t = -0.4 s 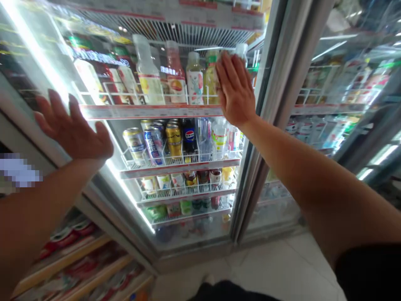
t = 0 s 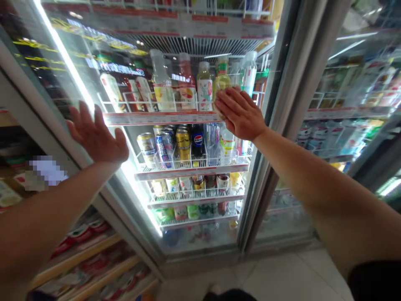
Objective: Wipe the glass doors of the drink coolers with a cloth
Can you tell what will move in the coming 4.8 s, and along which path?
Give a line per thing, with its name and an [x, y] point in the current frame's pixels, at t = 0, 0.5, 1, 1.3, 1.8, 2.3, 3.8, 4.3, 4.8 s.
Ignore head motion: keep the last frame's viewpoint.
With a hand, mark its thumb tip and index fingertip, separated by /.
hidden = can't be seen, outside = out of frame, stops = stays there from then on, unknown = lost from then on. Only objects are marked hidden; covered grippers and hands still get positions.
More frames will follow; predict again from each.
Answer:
small beige cleaning cloth: [227, 101] [216, 121] [199, 115] [190, 140] [207, 131] [217, 99] [180, 125] [192, 103] [225, 86]
right hand: [225, 118]/[214, 99] [221, 130]/[206, 118] [205, 131]/[185, 119] [200, 147]/[179, 144] [213, 144]/[197, 137] [213, 123]/[199, 103] [191, 140]/[169, 131] [195, 124]/[177, 108] [213, 107]/[206, 84]

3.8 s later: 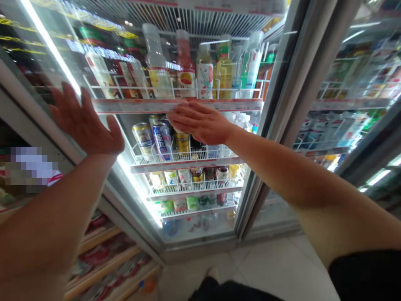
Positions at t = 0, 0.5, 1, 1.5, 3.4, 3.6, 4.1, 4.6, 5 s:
small beige cleaning cloth: [180, 114] [194, 89] [231, 69] [225, 87] [327, 78] [328, 81] [347, 89] [365, 45] [350, 43]
left hand: [118, 120]/[82, 90] [119, 120]/[81, 92] [117, 118]/[83, 93] [115, 119]/[83, 94] [249, 111]/[268, 53] [364, 124]/outside [351, 114]/[372, 92] [366, 66]/[385, 34] [339, 73]/[360, 44]
right hand: [192, 130]/[169, 121] [197, 112]/[178, 94] [217, 93]/[209, 66] [219, 105]/[211, 79] [314, 90]/[324, 66] [317, 99]/[319, 76] [379, 91]/[395, 70] [373, 98]/[396, 77] [377, 99]/[392, 78]

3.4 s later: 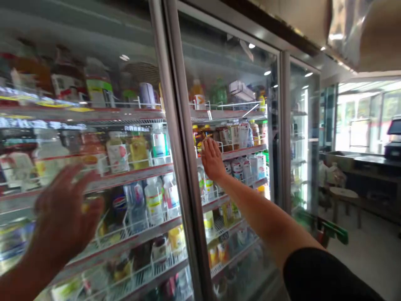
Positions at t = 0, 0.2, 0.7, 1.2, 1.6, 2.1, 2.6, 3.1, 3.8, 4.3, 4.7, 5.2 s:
small beige cleaning cloth: [208, 148] [210, 149] [224, 152] [218, 130] [210, 130] [214, 132] [215, 136] [220, 145] [226, 157] [220, 147] [218, 150] [212, 149]
left hand: [95, 208]/[85, 174] [222, 182]/[229, 160] [238, 164]/[239, 151] [229, 137]/[226, 124] [218, 142]/[219, 128] [220, 145]/[221, 132] [222, 151]/[222, 136] [220, 152]/[214, 138] [229, 171]/[234, 161] [225, 165]/[228, 151] [224, 167]/[228, 155] [220, 163]/[221, 150]
right hand: [203, 156]/[203, 141] [208, 161]/[204, 147] [250, 146]/[250, 135] [252, 149]/[254, 138] [254, 149]/[253, 138] stops

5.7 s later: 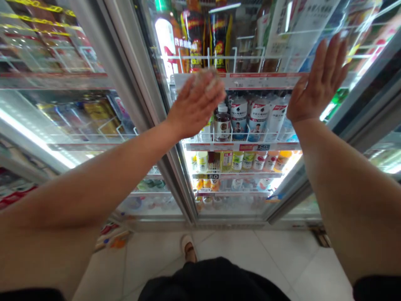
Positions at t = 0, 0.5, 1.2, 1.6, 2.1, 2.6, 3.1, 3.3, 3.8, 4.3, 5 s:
small beige cleaning cloth: [207, 85] [218, 110] [209, 100] [210, 105] [205, 99] [183, 53] [205, 75] [179, 34] [199, 63] [216, 87] [249, 72]
left hand: [210, 110]/[226, 93] [210, 125]/[234, 118] [204, 121]/[226, 104] [205, 124]/[226, 109] [202, 118]/[224, 106] [198, 93]/[208, 65] [207, 98]/[219, 79] [199, 80]/[206, 48] [206, 94]/[219, 79] [216, 108]/[230, 95] [207, 113]/[200, 71]
right hand: [306, 77]/[325, 43] [304, 80]/[324, 45] [303, 82]/[323, 45] [301, 86]/[323, 45] [302, 82]/[323, 45] [306, 76]/[324, 44] [302, 80]/[323, 46] [301, 81]/[322, 46] [303, 78]/[318, 50] [303, 81]/[317, 45] [238, 82]/[262, 54]

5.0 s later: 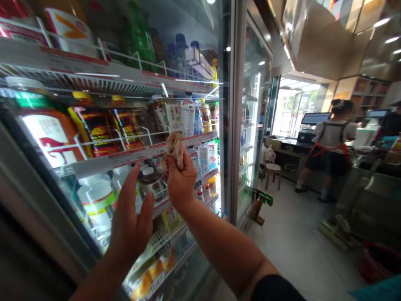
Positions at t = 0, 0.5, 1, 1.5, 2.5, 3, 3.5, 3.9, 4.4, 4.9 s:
small beige cleaning cloth: [174, 152] [185, 155] [205, 159] [185, 159] [189, 134] [190, 129] [149, 153] [167, 151] [184, 119] [191, 114]
left hand: [154, 194]/[139, 167] [145, 234]/[139, 212] [159, 197]/[151, 182] [160, 198]/[153, 184] [162, 196]/[152, 183] unknown
right hand: [168, 160]/[177, 142] [173, 168]/[177, 150] [198, 167]/[203, 153] [184, 168]/[186, 153] [186, 148]/[190, 133] [188, 141]/[192, 124] [158, 163]/[147, 148] [174, 157]/[165, 144] [181, 135]/[180, 117] [188, 132]/[187, 115]

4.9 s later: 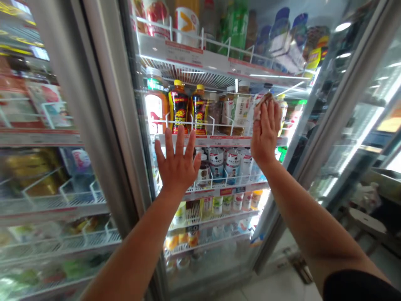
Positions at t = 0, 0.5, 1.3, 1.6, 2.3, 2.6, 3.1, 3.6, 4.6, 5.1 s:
small beige cleaning cloth: [266, 109] [238, 133] [251, 135] [243, 129] [229, 164] [249, 139] [235, 164] [241, 162] [253, 122] [236, 139]
right hand: [255, 130]/[261, 109] [234, 146]/[233, 128] [244, 153]/[249, 136] [238, 148]/[236, 130] [235, 169]/[228, 161] [245, 152]/[248, 135] [241, 166]/[239, 155] [247, 169]/[236, 162] [247, 143]/[249, 124] [234, 153]/[233, 137]

